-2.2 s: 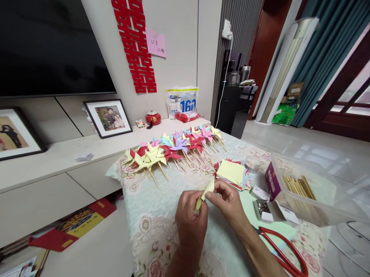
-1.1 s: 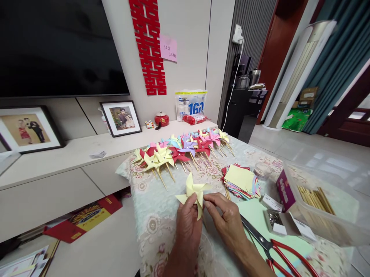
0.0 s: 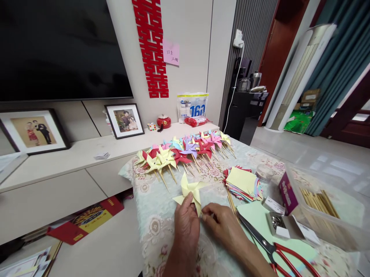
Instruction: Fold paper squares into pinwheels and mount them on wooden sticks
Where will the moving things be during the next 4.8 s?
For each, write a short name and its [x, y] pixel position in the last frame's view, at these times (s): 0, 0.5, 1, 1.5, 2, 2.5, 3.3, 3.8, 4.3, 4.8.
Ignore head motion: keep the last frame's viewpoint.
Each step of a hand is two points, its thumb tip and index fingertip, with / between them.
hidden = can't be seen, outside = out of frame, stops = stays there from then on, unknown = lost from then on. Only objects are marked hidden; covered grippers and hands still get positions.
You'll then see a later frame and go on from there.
yellow paper pinwheel on a stick: [190, 192] [200, 185] [200, 187] [199, 186] [209, 176] [229, 140] [214, 144] stops
left hand: [194, 193]/[191, 191] [198, 193]/[185, 182] [202, 196]/[196, 193] [201, 197]/[196, 193] [196, 199]/[194, 191] [198, 194]/[198, 186] [203, 193]/[203, 184] unknown
right hand: [205, 215]/[203, 221] [206, 217]/[210, 222] [206, 220]/[211, 225] [206, 220]/[211, 225] [211, 203]/[210, 208] [230, 165]/[230, 167] [218, 156]/[219, 155] unknown

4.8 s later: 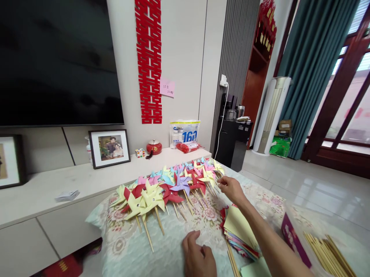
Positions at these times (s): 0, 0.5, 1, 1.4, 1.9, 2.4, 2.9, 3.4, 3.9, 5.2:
yellow paper square: [238, 225] [238, 225] [238, 225] [238, 225] [241, 221] [242, 220] [239, 226] [200, 257] [200, 266] outside
left hand: [198, 248]/[199, 234] [200, 251]/[200, 239] [201, 254]/[202, 242] [202, 254]/[202, 242] [202, 255]/[202, 242] [202, 255]/[203, 243] [204, 253]/[203, 243] [187, 235]/[193, 236] [199, 254]/[190, 245] outside
right hand: [219, 186]/[216, 185] [220, 243]/[210, 240] [245, 237]/[242, 220] [247, 241]/[242, 224] [249, 235]/[242, 229] [251, 231]/[247, 236] [255, 228]/[249, 224] [221, 253]/[211, 257] [218, 245]/[215, 229] outside/[199, 254]

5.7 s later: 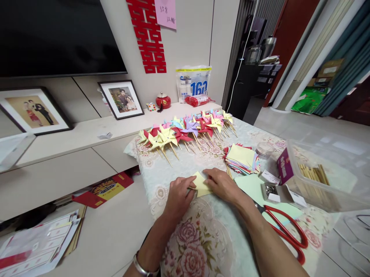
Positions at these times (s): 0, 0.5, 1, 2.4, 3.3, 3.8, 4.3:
yellow paper square: [201, 184] [197, 180] [197, 179] [195, 185] [196, 179] [193, 174] [194, 175]
left hand: [191, 189]/[196, 178] [192, 184]/[193, 174] [190, 180]/[190, 175] [203, 207]/[198, 191] [194, 181]/[192, 180] [194, 176]/[190, 178] [196, 178]/[194, 181]
right hand: [208, 180]/[202, 175] [203, 185]/[199, 172] [204, 180]/[201, 171] [205, 183]/[205, 181] [201, 181]/[207, 182] stops

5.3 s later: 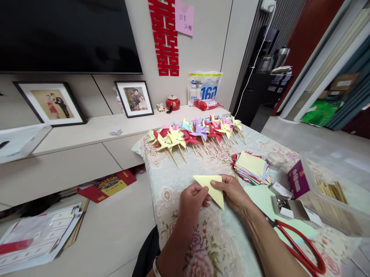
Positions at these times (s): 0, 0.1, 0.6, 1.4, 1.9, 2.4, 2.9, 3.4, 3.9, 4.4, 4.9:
left hand: [211, 186]/[206, 192] [211, 186]/[207, 192] [212, 186]/[207, 192] [208, 188]/[204, 189] [210, 189]/[206, 186] [209, 190]/[206, 185] [209, 189]/[206, 187] [208, 189]/[209, 187] [197, 187]/[200, 180] [201, 187]/[203, 180] [205, 187]/[200, 177]
right hand: [210, 182]/[212, 185] [210, 182]/[212, 185] [210, 182]/[213, 185] [210, 184]/[214, 184] [213, 185]/[213, 181] [212, 186]/[212, 182] [213, 189]/[210, 179] [211, 184]/[212, 177] [214, 172]/[213, 181] [207, 183]/[213, 190] [207, 183]/[212, 187]

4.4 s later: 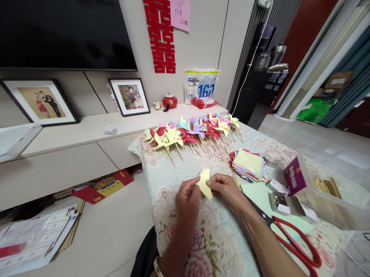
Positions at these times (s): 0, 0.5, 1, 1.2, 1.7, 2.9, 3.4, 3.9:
yellow paper square: [204, 183] [204, 184] [205, 184] [206, 184] [208, 185] [201, 177] [201, 177] [205, 256]
left hand: [199, 186]/[200, 179] [203, 186]/[198, 176] [203, 186]/[199, 180] [204, 186]/[200, 180] [203, 184]/[202, 189] [200, 184]/[200, 190] [203, 183]/[201, 188] [213, 263]/[202, 210]
right hand: [205, 181]/[211, 188] [205, 182]/[210, 186] [205, 181]/[209, 180] [204, 182]/[206, 183] [205, 184]/[210, 187] [204, 185]/[210, 190] [204, 184]/[210, 190] [209, 274]/[212, 273]

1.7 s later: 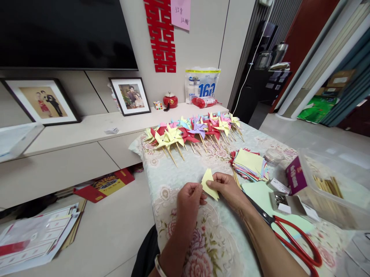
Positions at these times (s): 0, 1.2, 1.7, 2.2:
yellow paper square: [209, 184] [201, 177] [201, 176] [206, 254]
left hand: [203, 183]/[203, 188] [201, 183]/[200, 189] [204, 182]/[202, 187] [214, 261]/[202, 209]
right hand: [206, 183]/[211, 186] [205, 184]/[210, 189] [204, 183]/[211, 189] [210, 272]/[213, 271]

